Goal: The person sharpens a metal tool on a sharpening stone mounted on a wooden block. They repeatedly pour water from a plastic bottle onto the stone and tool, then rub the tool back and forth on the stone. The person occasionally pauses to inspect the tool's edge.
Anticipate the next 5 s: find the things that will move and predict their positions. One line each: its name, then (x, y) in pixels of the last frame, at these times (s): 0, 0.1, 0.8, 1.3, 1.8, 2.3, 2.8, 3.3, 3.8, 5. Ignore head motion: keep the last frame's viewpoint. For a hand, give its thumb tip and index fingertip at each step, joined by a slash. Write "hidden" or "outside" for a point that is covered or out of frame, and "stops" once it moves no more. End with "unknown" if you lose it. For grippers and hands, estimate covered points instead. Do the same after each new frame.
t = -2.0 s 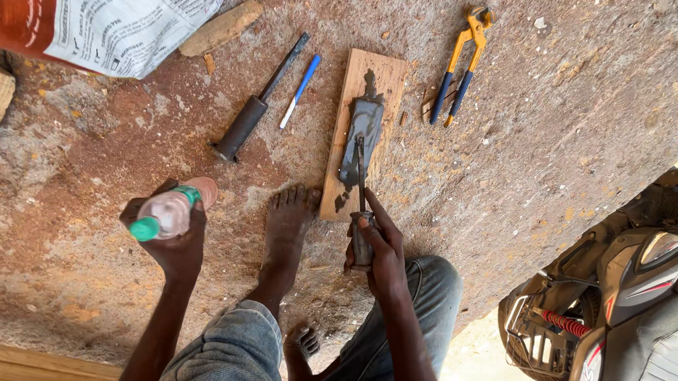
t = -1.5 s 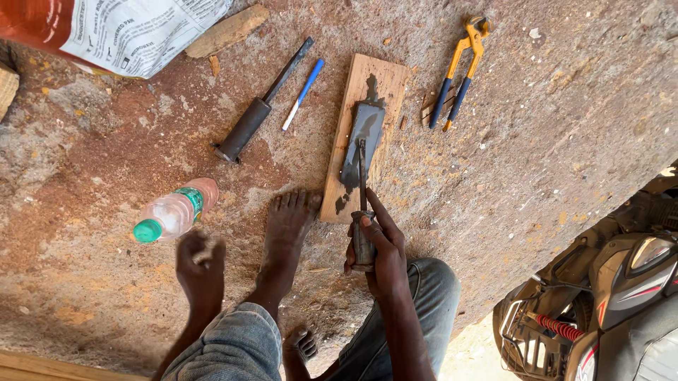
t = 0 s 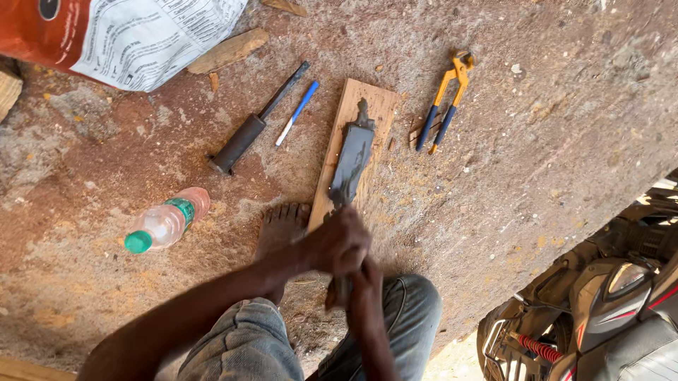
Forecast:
metal chisel with dark grey handle: (341, 252) (337, 252) (350, 223) (336, 261) (340, 248) (351, 211) (354, 206) (352, 225) (340, 249) (349, 248)
left hand: (367, 244)/(354, 244) (365, 247)/(352, 247) (363, 237)/(352, 233) (362, 248)/(353, 246) (368, 239)/(355, 242) (369, 228)/(356, 227) (370, 225)/(358, 228) (367, 231)/(355, 231) (365, 237)/(352, 238) (367, 241)/(358, 241)
right hand: (353, 248)/(342, 242) (352, 248)/(340, 244) (354, 240)/(343, 239) (351, 249)/(337, 250) (353, 247)/(342, 248) (355, 233)/(343, 233) (356, 234)/(345, 229) (358, 236)/(347, 237) (353, 241)/(341, 242) (359, 245)/(349, 245)

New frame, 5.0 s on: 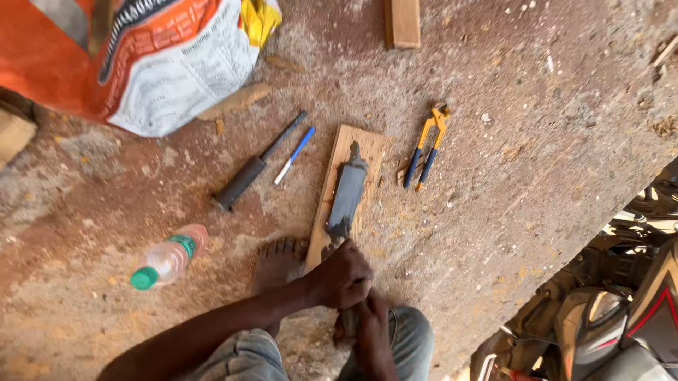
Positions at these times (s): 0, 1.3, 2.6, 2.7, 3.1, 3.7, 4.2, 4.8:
metal chisel with dark grey handle: (349, 284) (345, 291) (340, 288) (353, 243) (348, 252) (359, 244) (381, 228) (381, 225)
left hand: (366, 276)/(357, 277) (365, 279)/(352, 280) (362, 278)/(350, 280) (365, 266)/(353, 266) (363, 268)/(350, 270) (373, 250)/(362, 250) (399, 265)/(405, 227) (400, 267)/(408, 224)
right hand: (358, 281)/(348, 281) (358, 284)/(347, 283) (355, 279)/(344, 282) (359, 265)/(348, 266) (356, 273)/(343, 272) (364, 251)/(353, 251) (382, 251)/(390, 239) (385, 253)/(397, 230)

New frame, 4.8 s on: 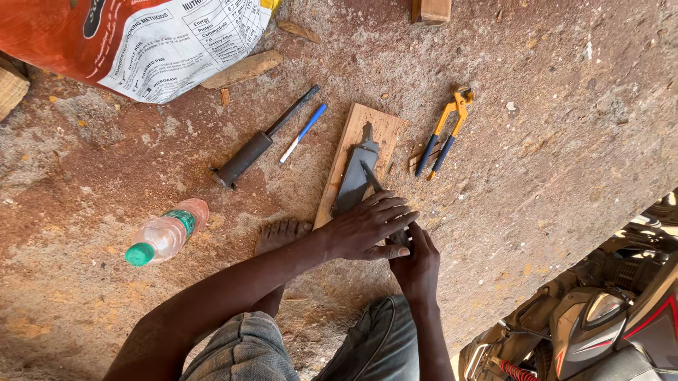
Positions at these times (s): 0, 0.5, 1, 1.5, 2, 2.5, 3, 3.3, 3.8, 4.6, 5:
metal chisel with dark grey handle: (390, 212) (378, 235) (358, 254) (354, 255) (337, 282) (347, 264) (360, 231) (341, 281) (351, 257) (343, 258) (342, 277)
left hand: (407, 257)/(418, 213) (409, 248)/(396, 238) (394, 273)/(370, 264) (387, 266)/(366, 260) (380, 277)/(353, 275) (385, 272)/(358, 270) (391, 257)/(362, 255) (384, 279)/(356, 275) (390, 269)/(368, 267) (381, 274)/(350, 268) (384, 276)/(355, 272)
right hand: (391, 241)/(405, 219) (391, 242)/(375, 239) (365, 264)/(348, 266) (364, 254)/(346, 261) (355, 276)/(337, 277) (360, 271)/(347, 267) (365, 255)/(349, 260) (360, 277)/(341, 279) (366, 268)/(346, 268) (357, 273)/(341, 269) (358, 272)/(343, 271)

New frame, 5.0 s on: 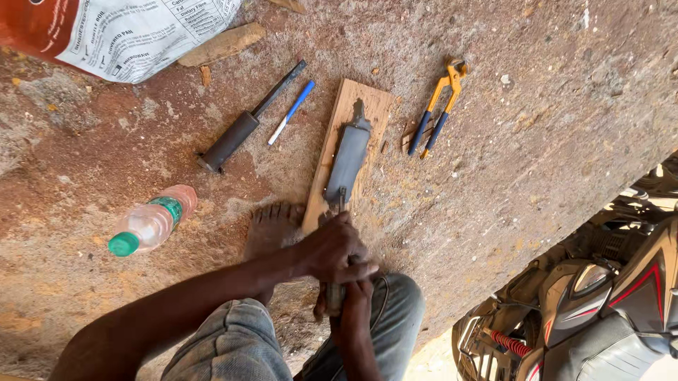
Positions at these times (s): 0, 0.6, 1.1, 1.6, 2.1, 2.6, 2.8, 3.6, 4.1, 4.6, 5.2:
metal chisel with dark grey handle: (337, 257) (353, 210) (352, 233) (340, 262) (337, 257) (350, 229) (351, 235) (355, 220) (341, 255) (338, 263) (359, 209)
left hand: (378, 254)/(350, 251) (386, 238)/(364, 238) (387, 244)/(359, 240) (384, 258)/(354, 256) (379, 254)/(353, 254) (387, 246)/(359, 242) (387, 247)/(361, 247) (386, 243)/(359, 242) (379, 257)/(356, 256) (381, 257)/(357, 259) (389, 235)/(361, 236)
right hand: (353, 251)/(337, 251) (360, 234)/(343, 237) (360, 244)/(343, 245) (357, 251)/(346, 253) (354, 253)/(339, 254) (356, 245)/(344, 244) (356, 248)/(340, 251) (361, 236)/(343, 241) (351, 257)/(335, 258) (352, 262)/(341, 253) (363, 235)/(344, 241)

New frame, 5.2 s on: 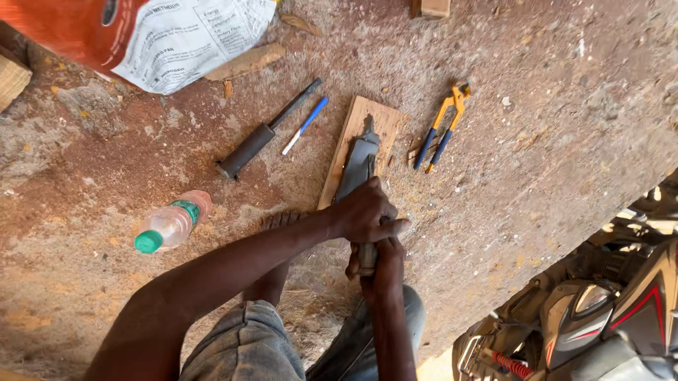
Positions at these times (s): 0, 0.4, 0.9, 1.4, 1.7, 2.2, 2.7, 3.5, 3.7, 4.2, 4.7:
metal chisel with dark grey handle: (368, 219) (367, 221) (364, 226) (355, 252) (364, 222) (360, 245) (347, 271) (352, 258) (359, 231) (364, 220) (356, 245)
left hand: (396, 244)/(368, 245) (396, 245)/(369, 241) (396, 248)/(370, 245) (392, 256)/(366, 258) (396, 244)/(371, 243) (393, 254)/(368, 251) (392, 264)/(367, 263) (389, 263)/(361, 260) (393, 254)/(367, 249) (392, 247)/(365, 246) (390, 260)/(360, 253)
right hand: (370, 243)/(352, 249) (371, 247)/(356, 249) (369, 247)/(353, 251) (366, 257)/(349, 259) (370, 244)/(353, 248) (367, 255)/(354, 253) (366, 263)/(351, 260) (366, 261)/(348, 261) (369, 253)/(350, 257) (368, 243)/(349, 248) (361, 259)/(345, 259)

